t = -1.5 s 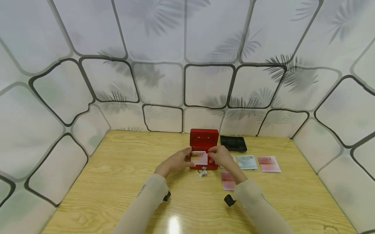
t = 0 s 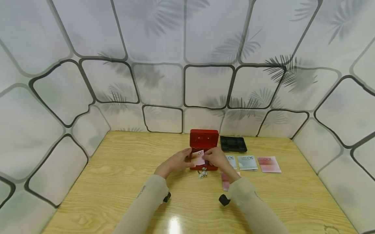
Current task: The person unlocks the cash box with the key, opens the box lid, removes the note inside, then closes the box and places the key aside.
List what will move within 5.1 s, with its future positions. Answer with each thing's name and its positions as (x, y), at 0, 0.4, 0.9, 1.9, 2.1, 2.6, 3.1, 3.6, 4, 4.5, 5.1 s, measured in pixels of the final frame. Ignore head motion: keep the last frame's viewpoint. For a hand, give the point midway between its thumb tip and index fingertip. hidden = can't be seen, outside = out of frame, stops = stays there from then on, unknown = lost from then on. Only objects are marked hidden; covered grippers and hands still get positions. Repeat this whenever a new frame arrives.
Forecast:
pink-orange 20 banknote: (198, 158) (198, 157) (200, 154) (215, 148) (223, 150) (251, 156) (268, 170) (259, 180) (254, 181) stops
right hand: (202, 158) (203, 160) (205, 156) (221, 150) (230, 152) (258, 159) (275, 173) (265, 182) (261, 184) stops

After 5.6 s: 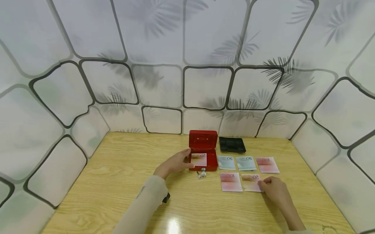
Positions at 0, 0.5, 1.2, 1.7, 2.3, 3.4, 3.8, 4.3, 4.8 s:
pink-orange 20 banknote: (199, 160) (199, 160) (199, 160) (199, 160) (197, 158) (197, 152) (200, 146) (211, 144) (232, 149)
right hand: (261, 181) (244, 164) (212, 156) (206, 159) (201, 157) (202, 156) (205, 150) (216, 148) (237, 152)

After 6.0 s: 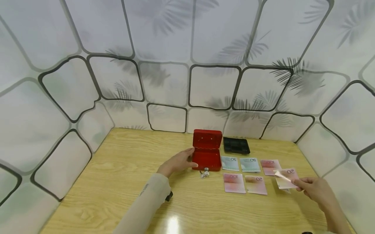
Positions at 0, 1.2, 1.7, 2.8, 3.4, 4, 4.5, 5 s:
pink-orange 20 banknote: (287, 179) (280, 188) (280, 188) (281, 185) stops
right hand: (293, 184) (285, 193) (284, 191) (290, 179) (273, 156) (258, 145) (250, 144) (245, 144)

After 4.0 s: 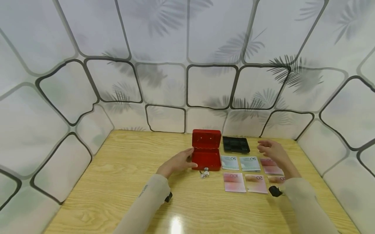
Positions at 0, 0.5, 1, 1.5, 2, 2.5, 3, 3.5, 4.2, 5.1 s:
black plastic coin tray: (236, 144) (236, 144) (236, 144) (236, 144) (236, 145) (237, 145) (240, 141) (242, 138) (230, 152) (208, 156)
right hand: (257, 144) (249, 143) (244, 143) (242, 146) (242, 146) (243, 147) (248, 143) (249, 141) (236, 154) (216, 156)

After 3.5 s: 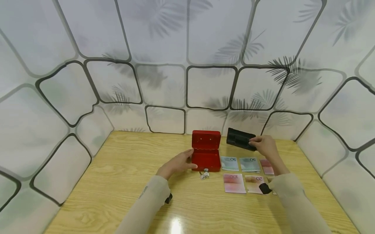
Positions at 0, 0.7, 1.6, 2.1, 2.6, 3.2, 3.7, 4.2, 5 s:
black plastic coin tray: (241, 139) (230, 153) (208, 156) (206, 156) (206, 157) (206, 157) (206, 157) (207, 160) (207, 160)
right hand: (249, 142) (236, 155) (216, 157) (214, 156) (214, 158) (214, 158) (214, 158) (219, 146) (221, 131)

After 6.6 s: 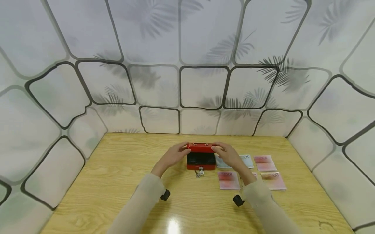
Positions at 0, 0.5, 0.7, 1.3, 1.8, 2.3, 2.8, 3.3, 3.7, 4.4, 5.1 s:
left hand: (190, 145) (190, 151) (190, 153) (191, 156) stops
right hand: (211, 145) (211, 152) (211, 153) (212, 156) (212, 157) (211, 157) (212, 157) (211, 166) (205, 174) (201, 175) (201, 174)

